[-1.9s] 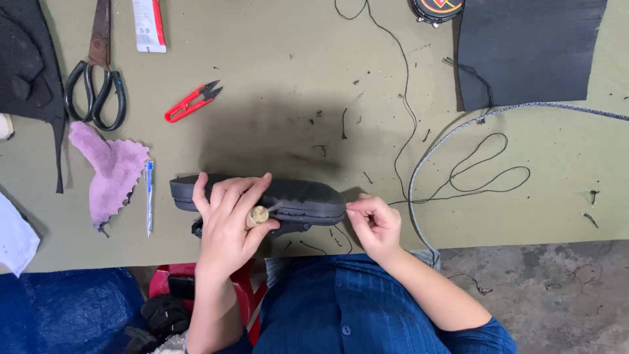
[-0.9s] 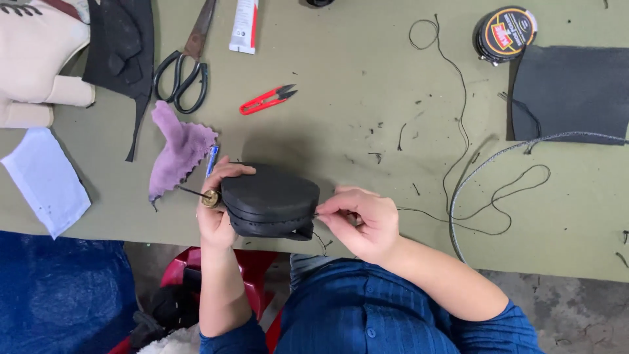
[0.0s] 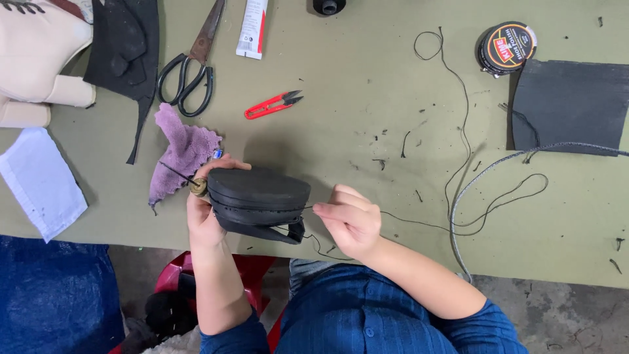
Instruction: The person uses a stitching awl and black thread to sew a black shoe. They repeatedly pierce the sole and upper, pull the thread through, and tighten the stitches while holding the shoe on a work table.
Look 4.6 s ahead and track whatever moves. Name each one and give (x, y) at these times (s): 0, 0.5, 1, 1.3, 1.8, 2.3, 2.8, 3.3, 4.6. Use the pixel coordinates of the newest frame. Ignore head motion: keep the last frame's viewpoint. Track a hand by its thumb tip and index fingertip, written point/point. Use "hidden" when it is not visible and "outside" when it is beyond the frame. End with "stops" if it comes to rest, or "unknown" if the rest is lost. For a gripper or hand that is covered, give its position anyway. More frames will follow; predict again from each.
black sandal: (258, 203) (263, 201) (278, 202) (291, 205) (331, 190) (347, 188) (345, 181) (336, 187) (334, 182)
stitching awl with wooden handle: (197, 185) (202, 186) (216, 186) (231, 193) (336, 168) (381, 167) (335, 216) (311, 214) (337, 232)
black sewing thread: (390, 215) (386, 214) (390, 215) (395, 218) (390, 190) stops
left hand: (227, 188)/(232, 168) (229, 193)/(235, 165) (241, 212)/(248, 165) (258, 214)/(259, 169) (336, 183)/(343, 157) (377, 177)/(383, 155) (359, 223)/(357, 191) (336, 219)/(331, 209) (341, 244)/(327, 239)
right hand: (321, 206)/(310, 208) (318, 202)/(308, 203) (326, 202)/(320, 203) (336, 203)/(330, 204) (398, 255)/(382, 243) (495, 298)/(472, 292) (410, 223)/(429, 181) (372, 232)/(390, 212) (381, 228)/(408, 188)

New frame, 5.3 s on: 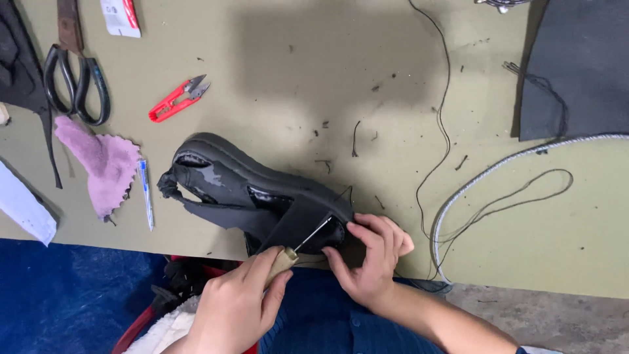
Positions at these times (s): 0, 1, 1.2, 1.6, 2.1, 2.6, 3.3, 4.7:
black sandal: (258, 195) (256, 185) (259, 184) stops
stitching awl with wooden handle: (292, 254) (301, 251) (303, 253) (308, 253) (311, 248) stops
left hand: (285, 276)/(279, 252) (295, 272)/(287, 235) (305, 268)/(290, 237) (312, 266)/(297, 238) (315, 261)/(299, 234) (318, 258)/(302, 232) stops
right hand: (328, 244)/(352, 226) (329, 235)/(348, 216) (328, 236)/(349, 216) (327, 236)/(344, 216) (329, 235)/(343, 218) (329, 234)/(346, 219) stops

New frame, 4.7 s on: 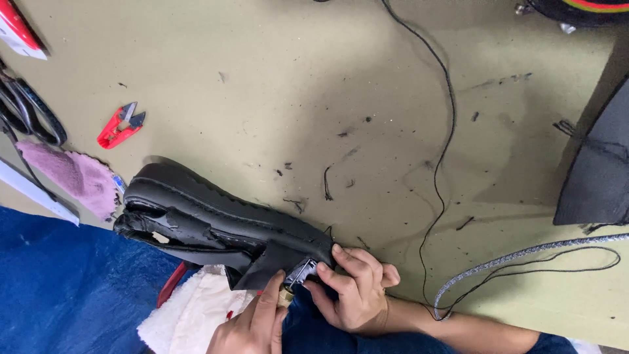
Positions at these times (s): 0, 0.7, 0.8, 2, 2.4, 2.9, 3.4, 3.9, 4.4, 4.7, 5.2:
black sandal: (224, 226) (224, 226) (224, 226) (233, 228) (242, 240) (224, 258) (212, 287) stops
stitching awl with wooden handle: (288, 292) (289, 289) (290, 289) (292, 275) (285, 283) (283, 313) (274, 339) stops
black sewing thread: (329, 229) (329, 229) (329, 229) (329, 229) (352, 309) (360, 288) outside (304, 327) (303, 335) (292, 351) (359, 330)
left hand: (286, 309)/(280, 273) (288, 308)/(281, 271) (289, 307)/(280, 270) (288, 297)/(283, 268) (277, 302)/(279, 275) (278, 323)/(280, 303) (267, 348)/(271, 328) stops
right hand: (307, 278)/(320, 267) (307, 277)/(321, 268) (307, 277)/(320, 268) (326, 289)/(339, 272) (317, 324)/(303, 251) (371, 343)/(361, 337) outside outside outside outside outside

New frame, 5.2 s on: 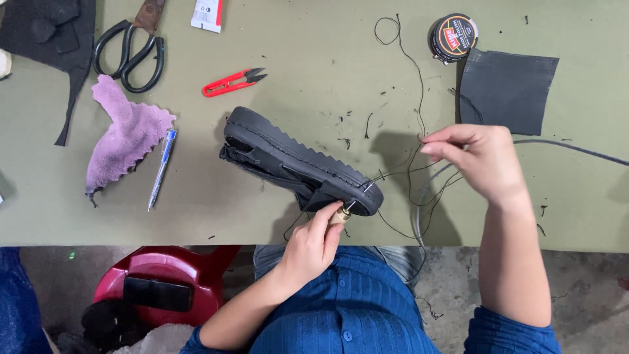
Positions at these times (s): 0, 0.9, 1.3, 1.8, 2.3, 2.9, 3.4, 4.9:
black sandal: (300, 163) (300, 163) (300, 163) (301, 163) (300, 163) (302, 161) (301, 162) (283, 163)
stitching awl with wooden handle: (344, 212) (345, 210) (346, 211) (347, 210) (348, 209) (350, 208) (349, 208) (327, 220)
black sewing thread: (409, 169) (381, 167) (376, 178) (373, 179) (376, 176) (390, 177) (385, 171) (385, 171)
left hand: (338, 225)/(339, 204) (339, 225)/(341, 203) (339, 224)/(341, 203) (339, 223)/(342, 202) (341, 223)/(342, 202) (341, 219)/(346, 201) (337, 217)/(345, 203) (318, 232)/(324, 219)
right hand: (423, 149)/(424, 146) (392, 170)/(384, 170) (382, 187)/(378, 183) (377, 187)/(376, 178) (383, 177)/(377, 178) (365, 201)/(380, 175) (360, 196)/(376, 178) (349, 193)/(358, 175)

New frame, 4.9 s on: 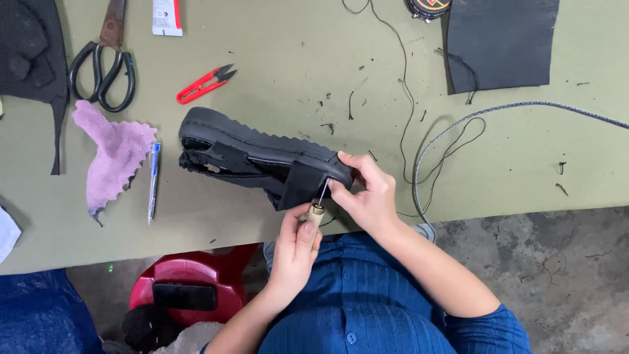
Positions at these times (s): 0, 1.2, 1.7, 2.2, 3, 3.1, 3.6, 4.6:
black sandal: (265, 157) (267, 153) (275, 144) (275, 144) (284, 142) (282, 142) (278, 141) (276, 140)
stitching awl with wooden handle: (316, 209) (307, 226) (317, 217) (293, 215) (318, 114) (298, 130) (314, 210) (308, 199)
black sewing thread: (403, 213) (328, 186) (335, 180) (330, 178) (330, 178) (330, 178) (330, 178) (328, 171)
left hand: (307, 223)/(314, 209) (298, 240)/(306, 226) (310, 229)/(312, 216) (295, 218)/(286, 212) (321, 132)/(297, 125) (308, 147)/(288, 140) (311, 224)/(310, 225) (310, 218)/(300, 207)
right hand: (335, 180)/(341, 159) (334, 178)/(342, 151) (356, 168)/(355, 150) (363, 153)/(352, 158) (361, 159)/(343, 155) (360, 158)/(343, 150) (356, 156)/(341, 150) (338, 159)/(341, 161)

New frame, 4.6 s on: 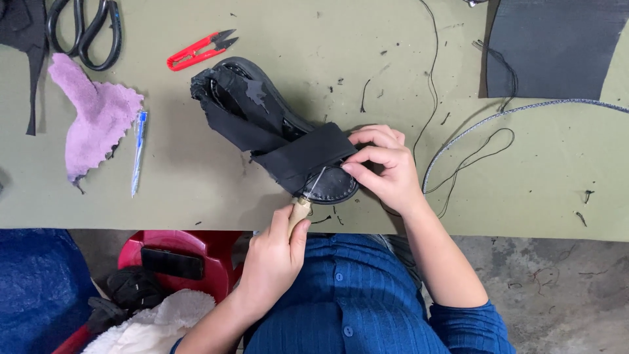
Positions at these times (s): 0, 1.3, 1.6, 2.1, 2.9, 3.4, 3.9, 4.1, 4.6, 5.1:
black sandal: (277, 132) (278, 133) (277, 132) (278, 132) (278, 134) (278, 134) (278, 134) (278, 134) (278, 134) (276, 147)
stitching awl with wooden handle: (304, 203) (293, 191) (300, 192) (308, 197) (41, 286) (232, 263) (237, 252) (229, 259) (238, 86) (226, 95)
left hand: (304, 225)/(295, 211) (280, 207)/(274, 192) (292, 207)/(282, 193) (298, 209)/(302, 201) outside/(15, 303) (244, 270)/(243, 263) (240, 249)/(243, 246) (242, 250)/(244, 246) (239, 101)/(244, 70) (228, 95)/(237, 69)
right hand: (343, 165)/(346, 169) (341, 162)/(338, 163) (343, 161)/(341, 163) (345, 161)/(342, 163) (456, 229)/(445, 227) (416, 296)/(419, 299) (428, 251)/(434, 255) (435, 272)/(430, 277) (408, 196)/(389, 186) (351, 181)/(350, 143)

